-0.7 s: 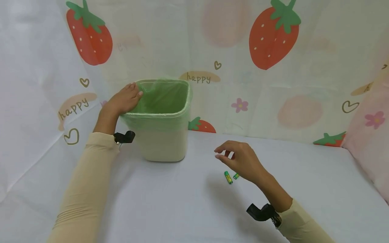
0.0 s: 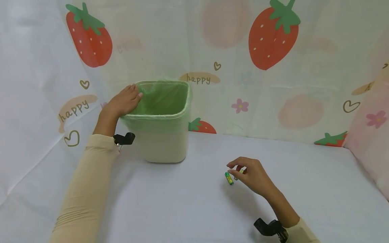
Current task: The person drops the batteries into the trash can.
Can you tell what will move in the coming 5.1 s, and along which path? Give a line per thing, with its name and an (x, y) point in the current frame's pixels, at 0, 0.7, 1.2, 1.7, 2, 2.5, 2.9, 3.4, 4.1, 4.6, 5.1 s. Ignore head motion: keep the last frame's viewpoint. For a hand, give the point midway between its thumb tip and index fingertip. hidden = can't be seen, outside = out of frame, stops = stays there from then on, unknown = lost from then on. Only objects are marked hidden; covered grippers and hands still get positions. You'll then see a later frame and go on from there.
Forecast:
right hand: (223, 166) (231, 168) (233, 168) (232, 171) stops

